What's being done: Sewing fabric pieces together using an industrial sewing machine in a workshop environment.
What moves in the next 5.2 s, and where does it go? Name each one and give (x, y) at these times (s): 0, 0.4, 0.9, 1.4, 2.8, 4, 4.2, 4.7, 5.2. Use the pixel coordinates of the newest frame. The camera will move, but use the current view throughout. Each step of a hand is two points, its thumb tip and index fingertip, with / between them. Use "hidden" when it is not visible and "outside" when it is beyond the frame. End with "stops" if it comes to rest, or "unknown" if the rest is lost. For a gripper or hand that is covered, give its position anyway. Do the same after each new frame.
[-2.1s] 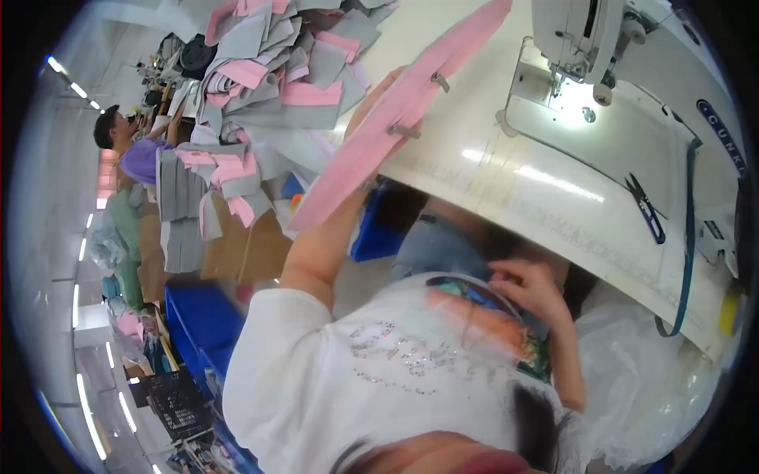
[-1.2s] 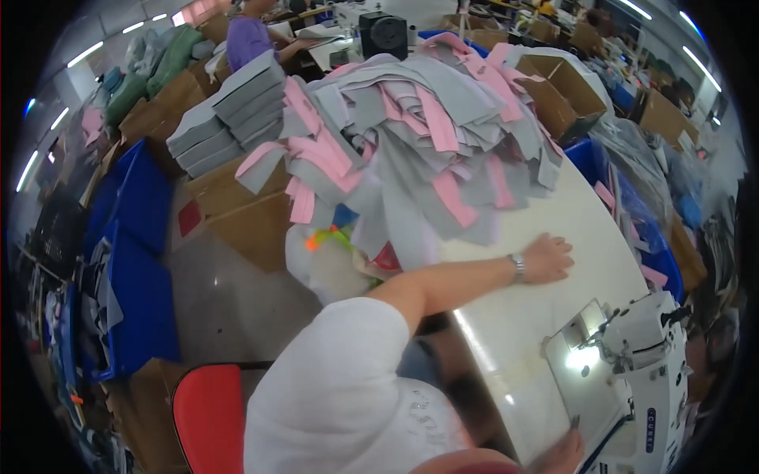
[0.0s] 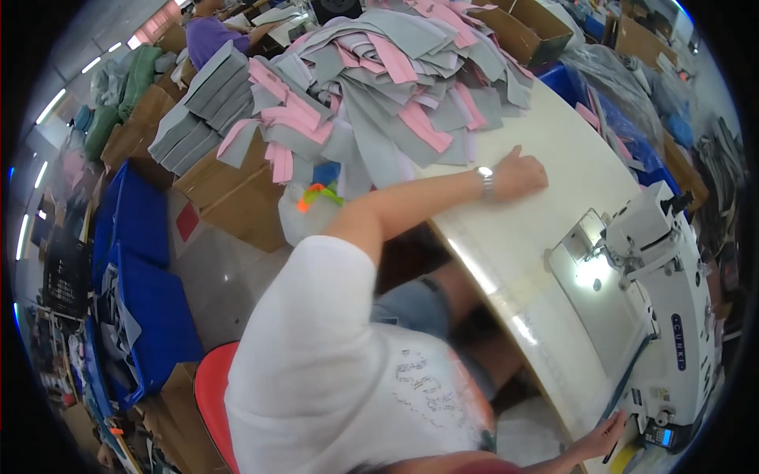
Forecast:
black thread snips: (612, 448) (620, 429) stops
long grey fabric piece with pink edge: hidden (386, 36) (435, 111) (478, 247) (549, 271) (529, 219) (534, 225) (542, 234) (539, 235)
left hand: (538, 188)/(537, 186) (415, 46)/(420, 39) (488, 183)/(508, 173) (402, 264)/(409, 271) (526, 330)/(550, 336) (551, 296)/(555, 292) (540, 281)/(553, 283) (540, 276)/(554, 280) (539, 275)/(551, 286)
right hand: (618, 421)/(627, 415) (600, 366)/(606, 356) (558, 270)/(549, 261) (506, 228)/(509, 205) (625, 411)/(634, 404) (577, 333)/(591, 312) (572, 331)/(585, 311) (574, 331)/(582, 316) (573, 332)/(580, 317)

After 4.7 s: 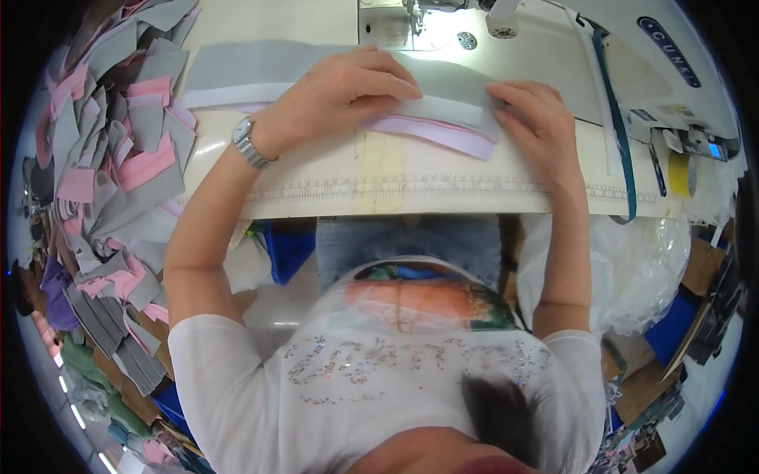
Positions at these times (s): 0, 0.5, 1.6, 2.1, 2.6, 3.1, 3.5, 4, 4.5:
long grey fabric piece with pink edge: (338, 71) (337, 75) (316, 76) (290, 83) (288, 87) (289, 92) (291, 94) (269, 66) (265, 50)
white tape strip: (296, 92) (299, 84) (280, 86) (262, 94) (264, 101) (269, 106) (272, 106) (247, 73) (242, 58)
left hand: (391, 109)/(411, 95) (389, 110)/(417, 104) (391, 103)/(403, 100) (400, 92)/(414, 64) (413, 105)/(422, 95) (420, 104)/(430, 97) (412, 110)/(433, 97) (390, 96)/(413, 84) (391, 75)/(411, 66)
right hand: (503, 113)/(495, 90) (503, 113)/(493, 92) (482, 109)/(468, 95) (452, 83)/(426, 63) (471, 120)/(455, 108) (471, 122)/(455, 111) (475, 117)/(461, 107) (476, 88)/(439, 73) (468, 65)/(431, 52)

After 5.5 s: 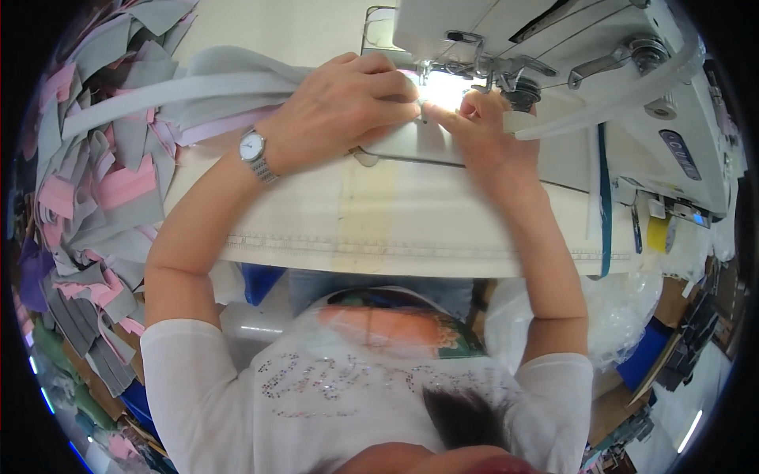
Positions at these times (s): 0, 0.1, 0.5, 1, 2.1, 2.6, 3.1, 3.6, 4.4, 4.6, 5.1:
long grey fabric piece with pink edge: (255, 81) (256, 76) (256, 69) (253, 65) (271, 142) (266, 132) (278, 152) (273, 207) (269, 210) (284, 189) (304, 207)
white tape strip: (235, 83) (232, 82) (234, 74) (235, 70) (250, 186) (251, 177) (294, 200) (307, 212) (288, 223) (287, 210) (282, 241)
left hand: (391, 121)/(412, 112) (393, 120)/(414, 111) (393, 113)/(419, 103) (393, 102)/(414, 96) (401, 90)/(404, 68) (400, 85)/(401, 64) (254, 200)/(242, 144) (247, 237)/(273, 198) (236, 239)/(243, 234) (241, 140)/(242, 164) (378, 137)/(408, 118)
right hand: (466, 124)/(429, 109) (461, 127)/(436, 111) (468, 124)/(443, 106) (463, 123)/(434, 105) (461, 112)/(446, 106) (459, 106)/(444, 98) (374, 141)/(352, 131) (370, 139)/(350, 131) (352, 195)/(342, 144) (336, 200)/(352, 155) (373, 200)/(378, 190)

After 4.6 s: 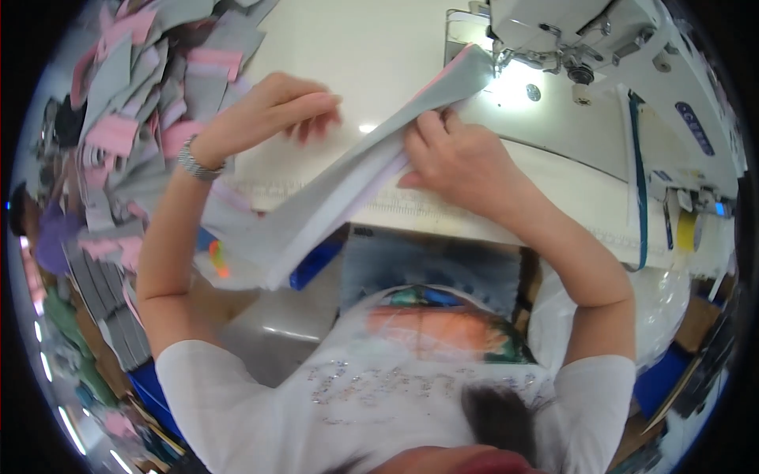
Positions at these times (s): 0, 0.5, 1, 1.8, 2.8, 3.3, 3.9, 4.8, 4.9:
long grey fabric piece with pink edge: (362, 160) (383, 175) (422, 206) (434, 195) (441, 197) (451, 192) (461, 195) (458, 207) (463, 197)
white tape strip: (362, 180) (359, 205) (444, 237) (458, 225) (465, 217) (458, 230) (427, 273) hidden hidden
left hand: (335, 102)/(325, 130) (452, 121)/(478, 106) (466, 148)/(479, 128) (471, 147)/(482, 119) (449, 227)/(435, 186) (435, 234)/(430, 216) (438, 238)/(425, 235) (432, 208)/(453, 195) (408, 198)/(424, 183)
right hand: (410, 175)/(429, 134) (448, 174)/(453, 165) (488, 189)/(483, 176) (498, 189)/(485, 161) (472, 177)/(491, 160) (481, 208)/(453, 230) (446, 225)/(439, 239) (480, 223)/(475, 216) (479, 212)/(478, 206)

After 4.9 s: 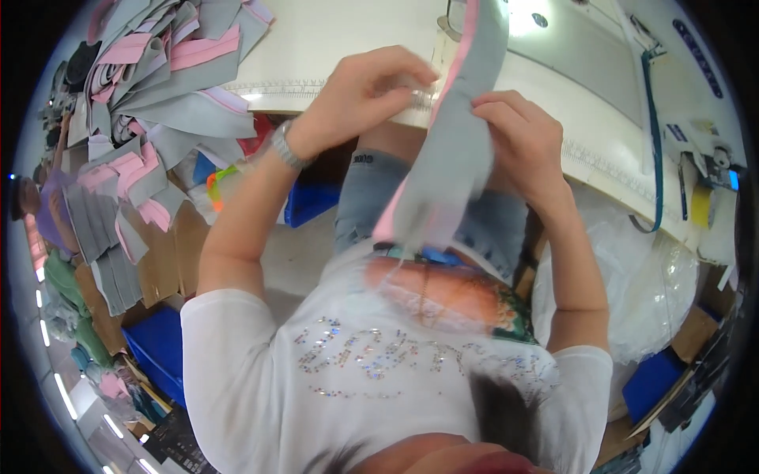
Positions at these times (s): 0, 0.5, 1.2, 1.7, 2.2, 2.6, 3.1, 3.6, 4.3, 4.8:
long grey fabric piece with pink edge: (465, 107) (526, 63) (484, 134) (468, 122) (466, 122) (466, 118) (473, 104) (479, 78) (476, 52) (487, 45)
left hand: (407, 99)/(425, 86) (531, 131)/(536, 96) (430, 65)/(454, 59) (473, 82)/(472, 68) (468, 86)/(473, 68) (467, 90)/(474, 76) (466, 81)/(477, 67) (476, 43)/(488, 36) (471, 24)/(480, 19) (467, 177)/(495, 114)
right hand: (483, 126)/(481, 114) (538, 86)/(539, 77) (492, 159)/(490, 144) (486, 171)/(489, 166) (483, 177)/(490, 179) (483, 184)/(482, 170) (493, 164)/(487, 149) (506, 116)/(504, 110) (506, 80)/(496, 71) (519, 63)/(519, 48)

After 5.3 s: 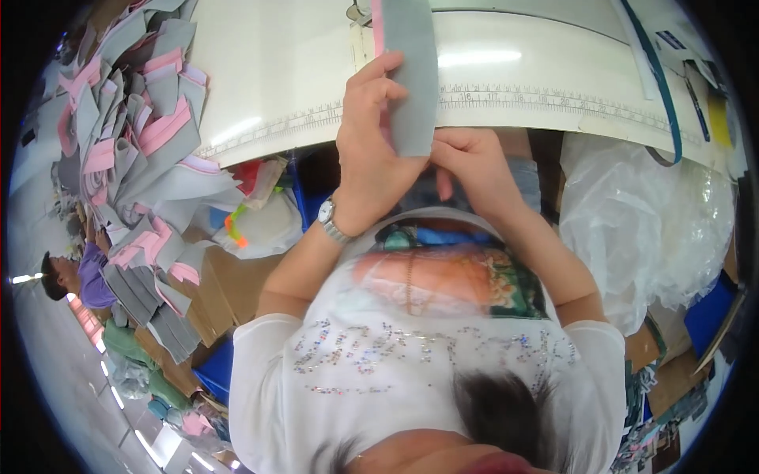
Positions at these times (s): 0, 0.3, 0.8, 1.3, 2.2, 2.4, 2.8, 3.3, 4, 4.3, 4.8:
long grey fabric piece with pink edge: (407, 30) (403, 34) (410, 44) (408, 33) outside outside outside outside outside outside outside
left hand: (427, 125)/(402, 91) (410, 127)/(396, 102) (406, 151)/(431, 132) (395, 136)/(438, 119) (412, 42)/(414, 20) (413, 49)/(407, 27) (427, 85)/(421, 34) (415, 64)/(416, 12) (418, 38)/(414, 14) (412, 28)/(413, 17) (405, 27)/(410, 13)
right hand: (419, 145)/(406, 154) (422, 147)/(415, 154) (425, 152)/(426, 164) (444, 161)/(448, 155) (459, 172)/(451, 159) (460, 176)/(458, 164) (459, 185)/(458, 175) (456, 158)/(451, 147) (452, 99)/(439, 88) (449, 64)/(448, 58) (442, 31)/(441, 24)

